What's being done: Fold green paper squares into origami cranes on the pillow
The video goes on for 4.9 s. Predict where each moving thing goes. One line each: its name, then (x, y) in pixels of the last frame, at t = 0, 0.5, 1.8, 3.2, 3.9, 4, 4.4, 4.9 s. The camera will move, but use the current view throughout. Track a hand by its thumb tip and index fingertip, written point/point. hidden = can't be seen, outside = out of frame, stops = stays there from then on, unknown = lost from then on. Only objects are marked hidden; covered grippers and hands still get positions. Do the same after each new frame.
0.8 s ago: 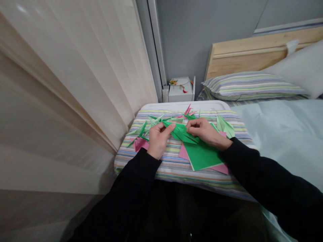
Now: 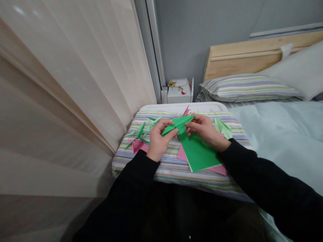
partly folded green origami crane: (178, 125) (176, 124) (174, 127) (172, 125) (171, 127) (171, 126) stops
left hand: (180, 130)/(174, 126) (179, 129)/(174, 119) (172, 129)/(168, 125) (184, 134)/(182, 131) (182, 133)/(181, 132) (181, 133)/(181, 131) (179, 131)/(177, 130) (179, 131)/(177, 126)
right hand: (184, 125)/(187, 122) (182, 125)/(186, 125) (185, 132)/(189, 126) (180, 136)/(184, 138) (179, 138)/(184, 140) (180, 138)/(184, 140) (183, 138)/(186, 139) (179, 135)/(184, 138)

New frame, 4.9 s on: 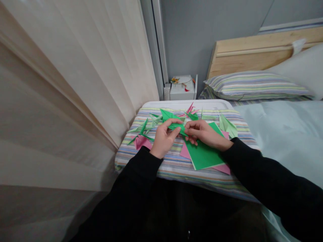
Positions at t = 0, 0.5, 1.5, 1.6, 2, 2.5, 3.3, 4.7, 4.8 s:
partly folded green origami crane: (173, 121) (175, 120) (183, 121) (184, 123) (185, 127) (186, 131) (183, 130) (184, 127) (185, 128)
left hand: (183, 128)/(181, 123) (184, 127)/(173, 114) (188, 131)/(186, 128) (188, 133)/(185, 130) (187, 129)/(183, 134) (188, 130)/(184, 134) (181, 125)/(175, 122) (183, 125)/(178, 129) (183, 125)/(177, 131)
right hand: (183, 132)/(187, 135) (180, 136)/(187, 137) (184, 124)/(190, 128) (186, 123)/(191, 119) (187, 124)/(188, 120) (189, 120)/(191, 122) (187, 127)/(188, 128) (185, 123)/(189, 127) (186, 124)/(189, 128)

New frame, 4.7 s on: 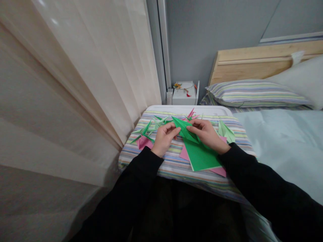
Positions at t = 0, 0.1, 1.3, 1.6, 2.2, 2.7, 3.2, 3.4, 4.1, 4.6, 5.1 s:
partly folded green origami crane: (185, 130) (185, 131) (183, 128) (181, 127) (186, 126) (186, 128) (186, 129) (185, 129) (187, 141) (185, 138) (184, 139)
left hand: (184, 129)/(179, 132) (184, 129)/(178, 134) (181, 125)/(178, 118) (179, 124)/(173, 113) (184, 129)/(181, 128) (184, 127)/(178, 129) (183, 127)/(172, 122) (185, 129)/(176, 124) (191, 133)/(188, 133) stops
right hand: (186, 127)/(189, 130) (186, 128)/(189, 131) (184, 135)/(186, 134) (182, 132)/(186, 133) (188, 131)/(191, 133) (189, 131)/(193, 135) (187, 134)/(193, 127) (185, 134)/(191, 127) (187, 129)/(191, 126) (188, 128)/(191, 122) (188, 126)/(190, 126)

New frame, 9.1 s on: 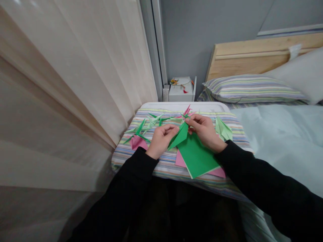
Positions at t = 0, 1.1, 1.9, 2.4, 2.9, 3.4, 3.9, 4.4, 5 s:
partly folded green origami crane: (180, 135) (180, 133) (177, 134) (178, 127) (180, 122) (180, 122) (179, 121) (179, 128) (181, 131)
left hand: (181, 129)/(181, 130) (179, 129)/(176, 130) (183, 133)/(177, 137) (183, 132)/(175, 119) (181, 130)/(177, 123) (180, 127)/(174, 129) (177, 126)/(165, 120) (179, 129)/(168, 120) (181, 130)/(171, 123)
right hand: (184, 120)/(189, 126) (184, 124)/(187, 126) (181, 129)/(186, 134) (181, 124)/(186, 123) (182, 125)/(186, 123) (180, 125)/(186, 127) (180, 126)/(189, 114) (179, 133)/(182, 124) (178, 136)/(179, 133)

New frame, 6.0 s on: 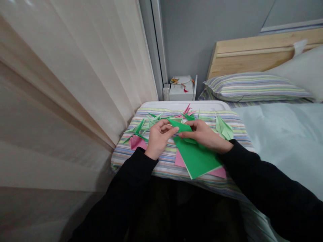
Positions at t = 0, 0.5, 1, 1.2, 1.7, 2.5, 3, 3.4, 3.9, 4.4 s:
partly folded green origami crane: (184, 131) (183, 132) (183, 132) (182, 134) (182, 136) (184, 133) (183, 135) (184, 137) stops
left hand: (180, 129)/(173, 125) (177, 129)/(171, 129) (178, 128)/(173, 129) (175, 126)/(170, 129) (165, 119)/(162, 123) (176, 125)/(173, 128) (174, 125)/(168, 127) (167, 121)/(163, 125) (172, 126)/(169, 126) (170, 123)/(167, 125)

